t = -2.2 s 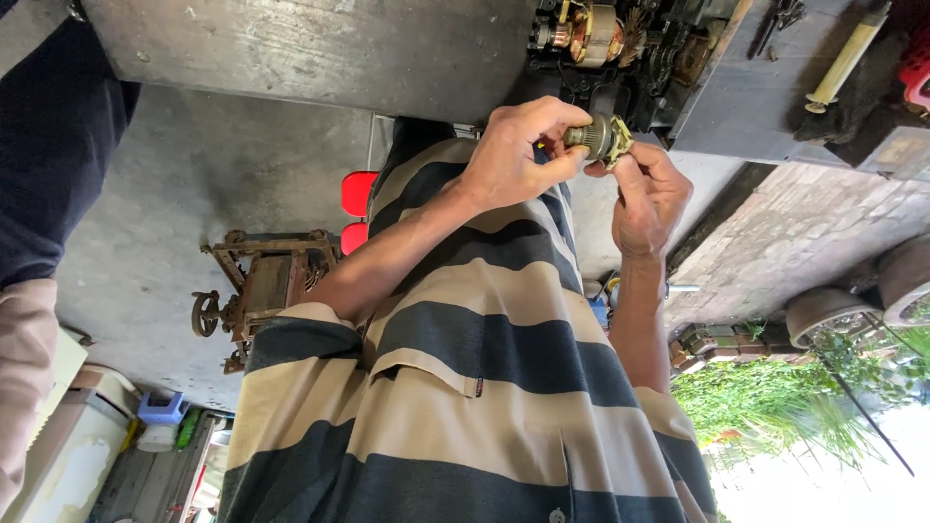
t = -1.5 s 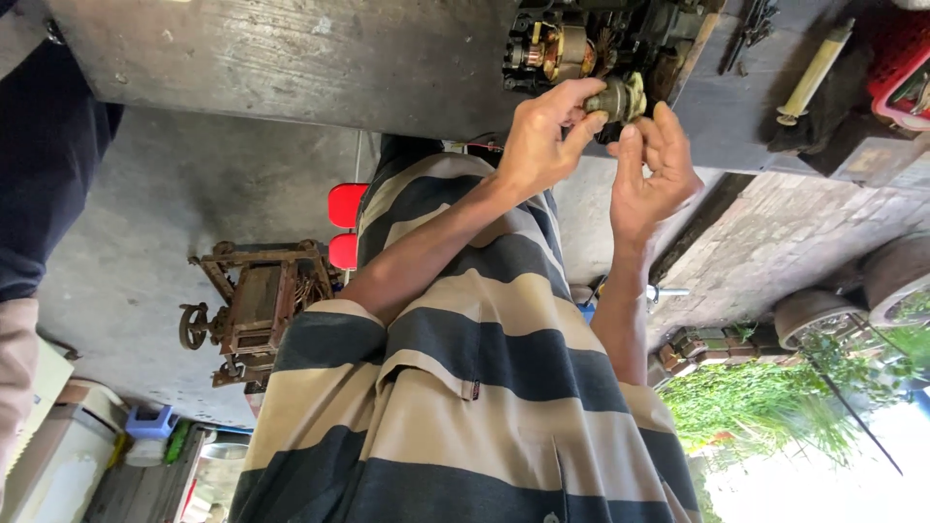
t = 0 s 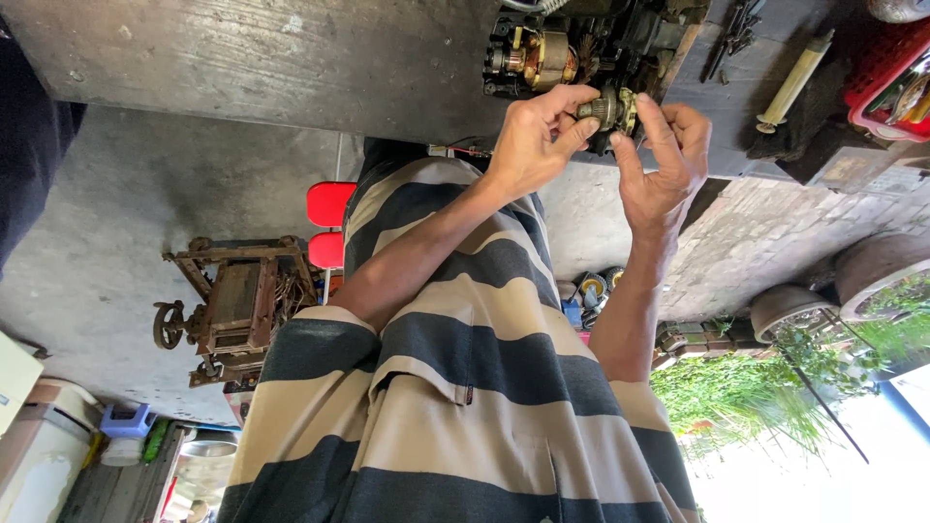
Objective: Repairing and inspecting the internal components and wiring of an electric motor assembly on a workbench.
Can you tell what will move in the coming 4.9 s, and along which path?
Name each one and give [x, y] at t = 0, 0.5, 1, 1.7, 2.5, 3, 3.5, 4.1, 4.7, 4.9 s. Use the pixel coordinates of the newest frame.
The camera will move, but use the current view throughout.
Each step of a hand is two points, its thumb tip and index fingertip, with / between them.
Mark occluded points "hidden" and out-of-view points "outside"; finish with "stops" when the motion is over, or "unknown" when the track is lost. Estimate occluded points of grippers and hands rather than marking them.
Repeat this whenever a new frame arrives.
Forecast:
metal gear and shaft assembly: [612, 110] [620, 105] [609, 117] [611, 135] [611, 158] [626, 135] [633, 110] [635, 111] [632, 105] [632, 102]
left hand: [596, 123]/[598, 96] [597, 120]/[606, 88] [591, 136]/[594, 107] [593, 142]/[597, 127] [589, 166]/[592, 152] [604, 141]/[608, 128] [614, 114]/[613, 111] [617, 121]/[618, 92] [611, 115]/[620, 84] [608, 114]/[620, 81]
right hand: [616, 128]/[642, 99] [619, 126]/[647, 89] [619, 135]/[641, 96] [617, 149]/[643, 114] [614, 167]/[640, 136] [627, 153]/[673, 115] [640, 129]/[661, 97] [633, 143]/[657, 99] [639, 127]/[660, 88] [627, 124]/[663, 86]

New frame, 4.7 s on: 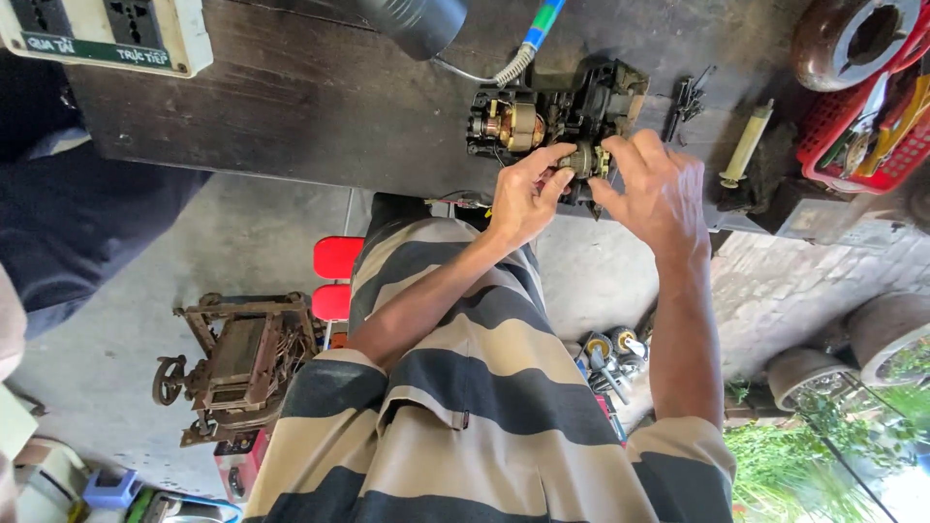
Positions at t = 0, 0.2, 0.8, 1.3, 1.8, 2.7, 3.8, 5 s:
metal gear and shaft assembly: [584, 160] [583, 157] [584, 147] [585, 139] [585, 141] [576, 135] [583, 134] [585, 134]
left hand: [566, 168]/[572, 143] [564, 167]/[570, 140] [566, 158]/[570, 132] [567, 159]/[572, 133] [568, 166]/[574, 131] [539, 167]/[545, 152] [552, 152]/[508, 94] [562, 141]/[510, 96]
right hand: [594, 178]/[606, 146] [582, 175]/[607, 144] [572, 155]/[608, 138] [593, 153]/[603, 120] [591, 159]/[608, 132] [584, 159]/[600, 116] [595, 141]/[625, 127] [589, 138]/[630, 115]

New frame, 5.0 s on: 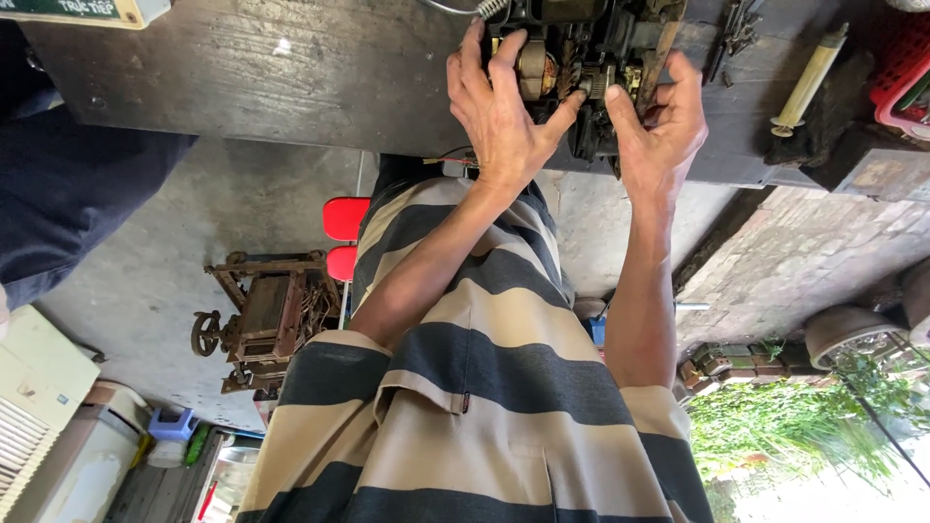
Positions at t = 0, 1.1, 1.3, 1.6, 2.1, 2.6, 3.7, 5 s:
left hand: [579, 91]/[517, 36] [581, 88]/[516, 37] [582, 91]/[517, 37] [582, 96]/[522, 38] [582, 97]/[527, 42] [571, 129]/[514, 50] [711, 226]/[720, 213] [340, 81]/[332, 80]
right hand: [612, 86]/[665, 54] [616, 86]/[651, 56] [614, 87]/[653, 56] [615, 90]/[657, 63] [619, 93]/[664, 61] [622, 111]/[680, 78] [813, 203]/[789, 196] [601, 171]/[623, 173]

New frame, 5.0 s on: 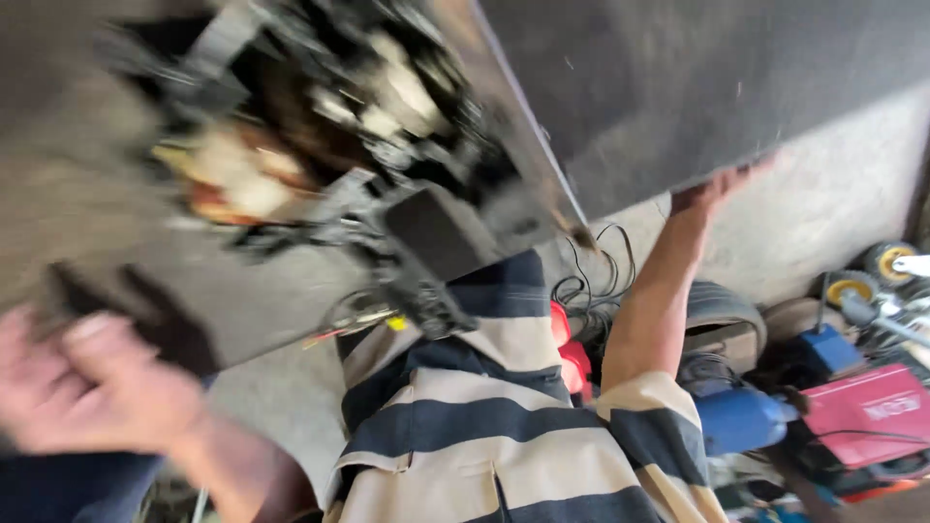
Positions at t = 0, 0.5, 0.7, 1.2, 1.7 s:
green rag: hidden hidden hidden [657, 86] [694, 395]
left hand: [88, 325]/[68, 332] [447, 339]/[453, 343] [626, 297]/[632, 279] [643, 156]/[631, 147] [686, 481]/[736, 356]
right hand: [682, 156]/[723, 138] [732, 198]/[761, 183] [736, 117]/[728, 109] [644, 114]/[654, 136] [715, 386]/[735, 371]

